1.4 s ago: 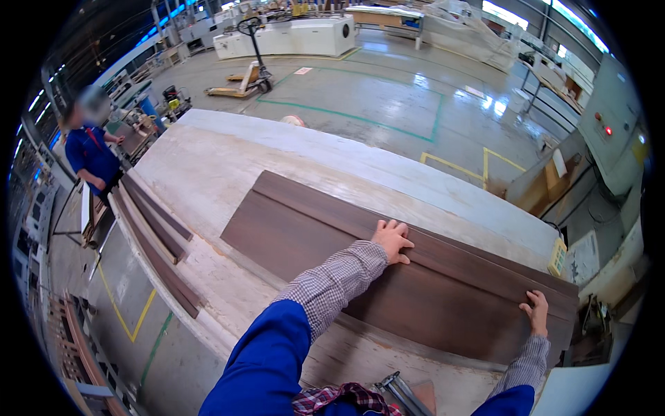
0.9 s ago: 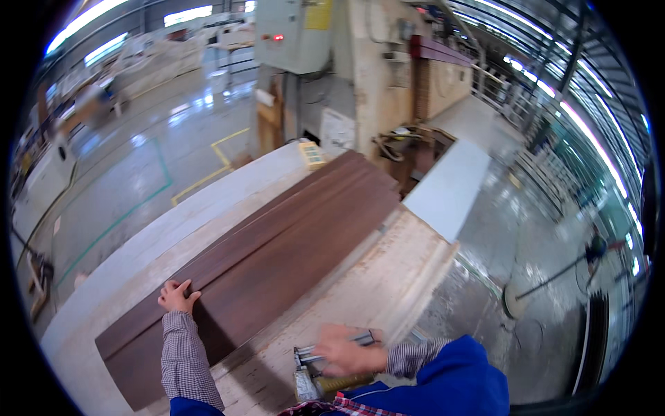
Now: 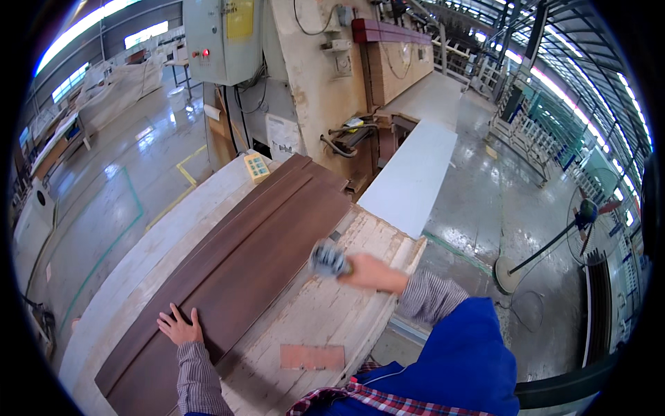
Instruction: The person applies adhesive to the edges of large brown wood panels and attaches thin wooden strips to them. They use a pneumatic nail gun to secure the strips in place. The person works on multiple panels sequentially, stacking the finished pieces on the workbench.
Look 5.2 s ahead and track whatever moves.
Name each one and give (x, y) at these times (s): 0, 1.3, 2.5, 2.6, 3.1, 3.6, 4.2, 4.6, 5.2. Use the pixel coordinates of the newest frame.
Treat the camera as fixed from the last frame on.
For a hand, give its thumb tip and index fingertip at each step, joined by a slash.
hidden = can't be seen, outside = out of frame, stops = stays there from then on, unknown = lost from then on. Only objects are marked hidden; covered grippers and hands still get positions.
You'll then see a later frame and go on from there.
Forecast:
pneumatic nail gun: (332, 262) (326, 169) (312, 270) (270, 286) (97, 372) (91, 393) (105, 397) outside outside
left hand: (194, 314)/(171, 306) (227, 281)/(207, 270) (259, 303)/(260, 272) (204, 331)/(191, 316) (154, 369)/(137, 365) unknown
right hand: (339, 281)/(339, 270) (323, 171)/(330, 174) (322, 293)/(324, 287) (282, 307)/(286, 297) (109, 374)/(111, 362) (100, 387)/(102, 383) (119, 393)/(117, 385) outside outside

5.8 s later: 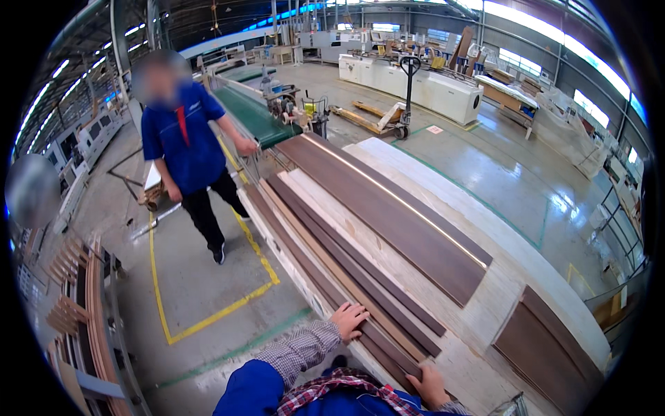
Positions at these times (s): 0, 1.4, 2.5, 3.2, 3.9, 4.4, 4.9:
pneumatic nail gun: (511, 407) (511, 407) (511, 407) (511, 407) (511, 407) outside (507, 343)
thin brown wooden strip: (330, 293) (361, 169) (417, 211) (423, 216) (419, 229) stops
left hand: (358, 333)/(368, 314) (370, 192)/(371, 185) (358, 193)/(366, 184) (365, 197)/(372, 189) (404, 228)/(411, 214) (442, 253)/(445, 237) (440, 253)/(439, 238)
right hand: (407, 378)/(420, 369) (442, 241)/(447, 229) (432, 242)/(438, 233) (442, 248)/(447, 239) (446, 252)/(466, 240) outside (498, 357)/(499, 359)

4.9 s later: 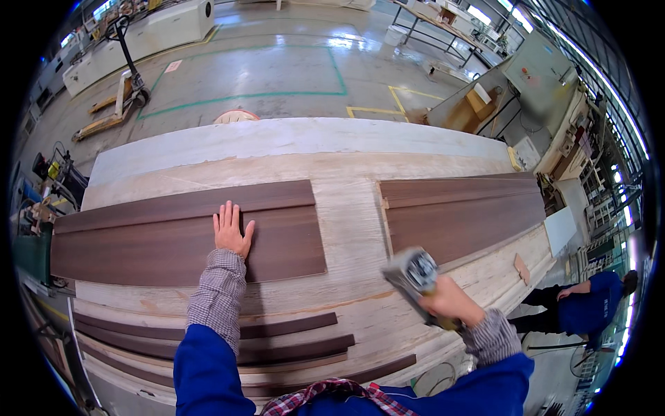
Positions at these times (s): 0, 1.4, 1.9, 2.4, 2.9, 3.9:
pneumatic nail gun: (419, 281) (263, 217) (60, 209) (54, 217) (52, 220) (213, 330)
left hand: (249, 224)/(233, 207) (206, 241)/(196, 229) (116, 261)/(106, 250) (130, 265)/(124, 254) (128, 264)/(120, 251) (109, 260)/(103, 255)
right hand: (421, 300)/(422, 295) (260, 228)/(267, 221) (61, 214)/(67, 206) (55, 219)/(57, 219) (54, 221)/(55, 221) (210, 340)/(198, 317)

